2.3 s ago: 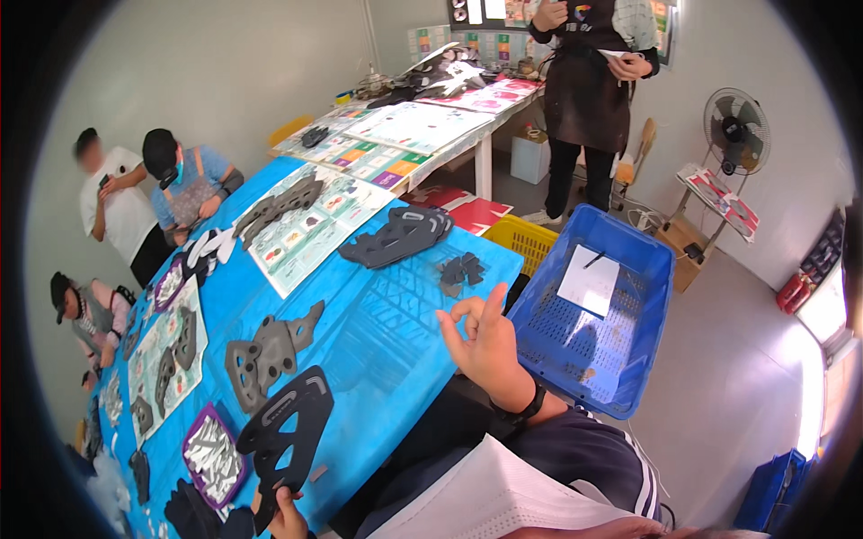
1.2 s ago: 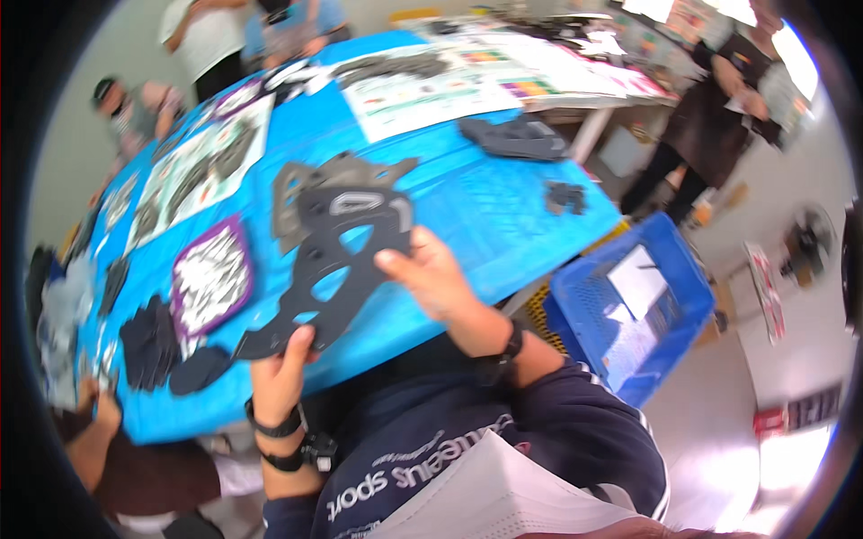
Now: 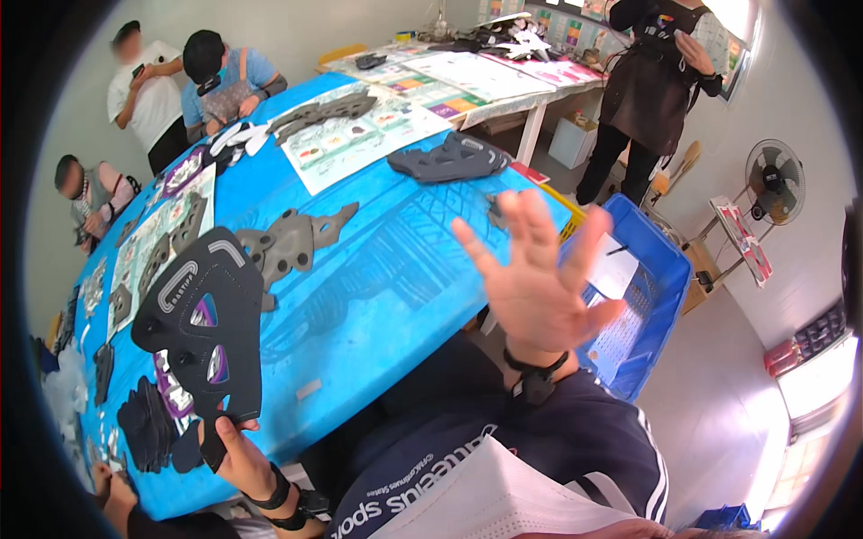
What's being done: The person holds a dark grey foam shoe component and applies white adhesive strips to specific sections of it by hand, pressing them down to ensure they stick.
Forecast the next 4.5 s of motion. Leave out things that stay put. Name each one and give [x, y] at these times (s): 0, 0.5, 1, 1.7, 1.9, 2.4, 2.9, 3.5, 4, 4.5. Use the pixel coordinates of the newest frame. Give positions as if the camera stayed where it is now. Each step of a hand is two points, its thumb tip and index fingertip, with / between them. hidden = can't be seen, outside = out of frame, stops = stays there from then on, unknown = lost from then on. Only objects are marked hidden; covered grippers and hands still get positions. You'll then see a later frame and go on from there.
dark grey foam shoe component: [209, 330] [156, 400] [204, 363] [220, 360] [228, 345] [231, 357] [200, 372] [210, 372] [204, 364] [229, 383]
left hand: [219, 419]/[217, 399] [202, 483]/[187, 463] [224, 438]/[221, 424] [226, 445]/[221, 426] [231, 433]/[230, 415] [235, 441]/[233, 423] [224, 458]/[217, 439] [221, 457]/[217, 438] [215, 445]/[212, 427] [235, 463]/[233, 448]
right hand: [603, 307]/[581, 195] [580, 436]/[642, 408] [446, 332]/[460, 315] [408, 365]/[370, 335] [394, 321]/[388, 221] [479, 279]/[576, 250] [545, 422]/[495, 357] [670, 411]/[679, 423] [600, 262]/[632, 157] [422, 381]/[369, 313]

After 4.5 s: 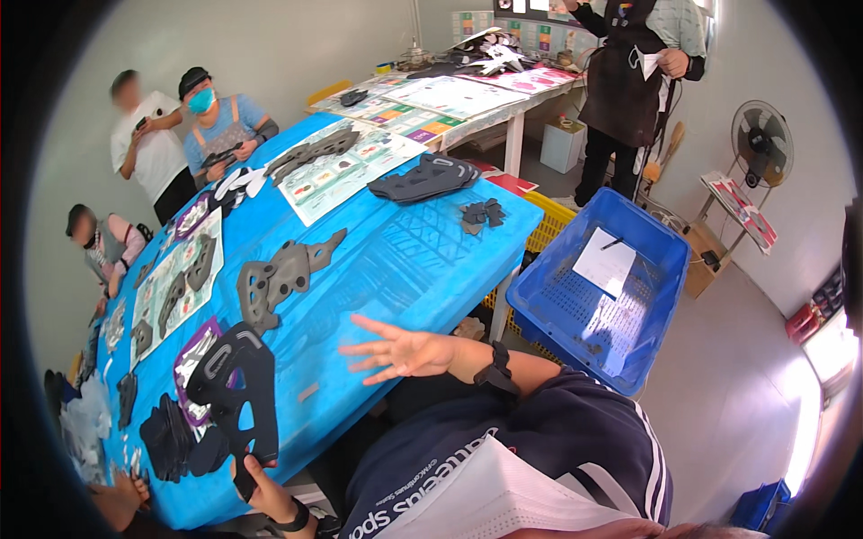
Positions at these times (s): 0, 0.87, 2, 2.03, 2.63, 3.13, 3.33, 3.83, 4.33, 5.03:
dark grey foam shoe component: [240, 388] [309, 383] [189, 424] [188, 424] [196, 425] [187, 430] [201, 416] [201, 423] [216, 407] [210, 418]
left hand: [243, 457]/[243, 447] [289, 439]/[280, 429] [223, 480]/[219, 468] [223, 481]/[219, 469] [225, 481]/[220, 468] [219, 486]/[215, 472] [226, 478]/[227, 464] [227, 481]/[222, 467] [236, 467]/[232, 453] [232, 473]/[229, 458]
right hand: [400, 372]/[354, 317] [331, 378]/[320, 353] [417, 281]/[433, 242] [417, 288]/[427, 248] [330, 322]/[340, 202] [386, 186]/[398, 94] [609, 112]/[585, 51] [538, 275]/[617, 139] [658, 260]/[713, 157] [638, 246]/[630, 127]

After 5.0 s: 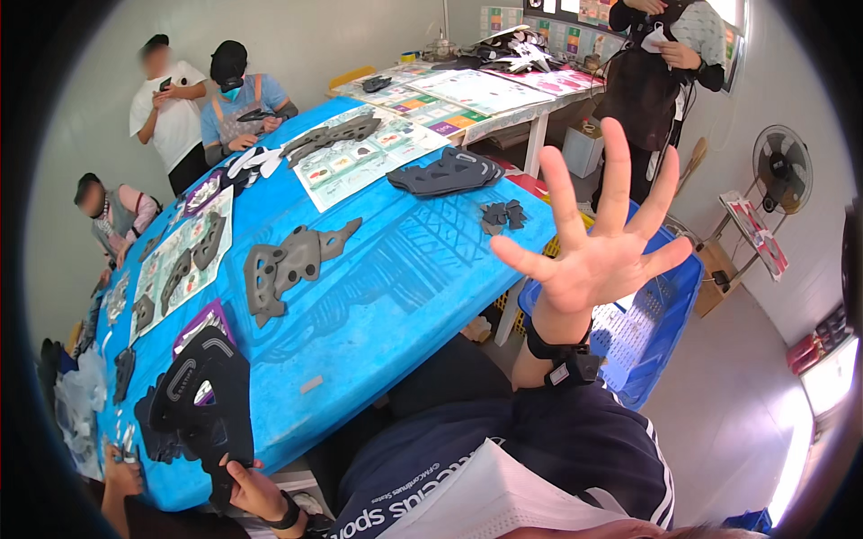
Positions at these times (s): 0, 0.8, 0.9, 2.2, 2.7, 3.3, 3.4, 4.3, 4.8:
right hand: [677, 276]/[682, 149] [479, 372]/[411, 271] [465, 384]/[398, 291] [533, 333]/[656, 259] [586, 280]/[594, 160] [414, 382]/[376, 376] [392, 417]/[364, 409] [470, 424]/[472, 416] [446, 384]/[445, 377]

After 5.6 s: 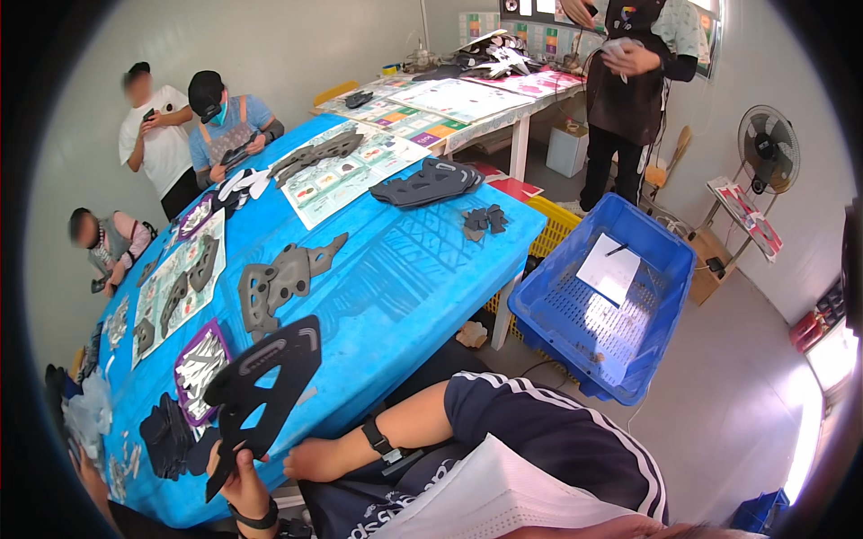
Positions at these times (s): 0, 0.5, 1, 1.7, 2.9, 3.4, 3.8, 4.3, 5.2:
dark grey foam shoe component: [264, 391] [198, 412] [261, 330] [285, 369] [317, 371] [312, 373] [300, 350] [314, 342] [320, 355]
left hand: [242, 450]/[243, 441] [220, 461]/[221, 443] [254, 399]/[270, 400] [265, 421]/[272, 417] [288, 427]/[278, 421] [274, 418]/[275, 403] [266, 410]/[261, 389] [282, 400]/[272, 397] [296, 408]/[283, 385]
right hand: [303, 482]/[305, 476] [333, 437]/[315, 432] [306, 472]/[269, 449] [320, 375]/[321, 372] [330, 400]/[324, 386] [323, 389]/[317, 364] [337, 345]/[337, 327] [353, 342]/[347, 302] [359, 346]/[363, 287]

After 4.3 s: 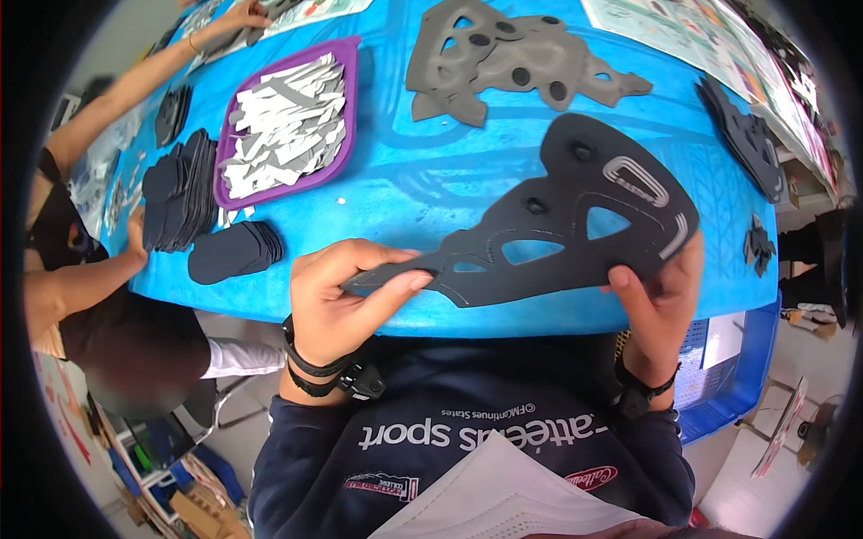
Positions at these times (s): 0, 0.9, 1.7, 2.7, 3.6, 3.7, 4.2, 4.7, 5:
dark grey foam shoe component: [560, 229] [536, 238] [538, 243] [549, 246] [641, 100] [640, 101] [665, 113] [605, 133] [490, 242]
short white adhesive strip: hidden hidden hidden hidden hidden hidden [347, 61] [534, 283] hidden
left hand: [419, 277]/[403, 258] [427, 283]/[431, 236] [431, 279]/[424, 249] [448, 297]/[443, 256] [276, 103]/[284, 71] [292, 101]/[303, 77] [346, 111]/[350, 92] [511, 304]/[522, 244] [424, 269]/[419, 267]
right hand: [609, 279]/[647, 212] [602, 279]/[671, 207] [597, 304]/[684, 242] [597, 300]/[644, 243] [681, 209]/[684, 201] [681, 212]/[684, 203] [693, 217]/[695, 209] [674, 235]/[675, 219] [605, 279]/[610, 292]

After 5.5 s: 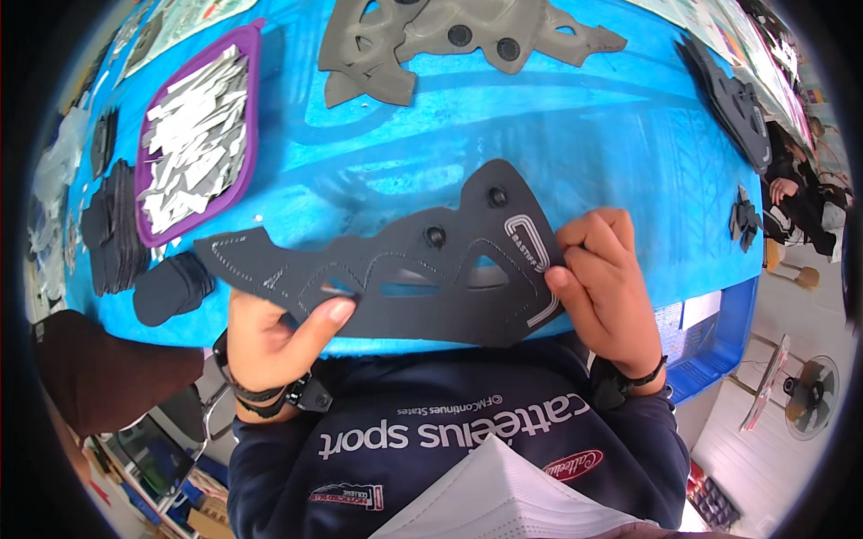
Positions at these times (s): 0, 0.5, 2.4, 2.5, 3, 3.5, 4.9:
dark grey foam shoe component: [425, 267] [426, 262] [439, 252] [451, 267] [487, 366] [490, 417] [455, 273]
left hand: [345, 304]/[340, 295] [343, 290]/[346, 274] [342, 289]/[349, 272] [363, 326]/[361, 296] [401, 434]/[399, 413] [380, 455]/[362, 426] [415, 346]/[418, 341]
right hand: [551, 272]/[569, 272] [549, 277]/[560, 263] [583, 275]/[591, 280] [615, 282]/[602, 287] [539, 392]/[553, 339] [510, 457]/[527, 395] [495, 338]/[489, 328]

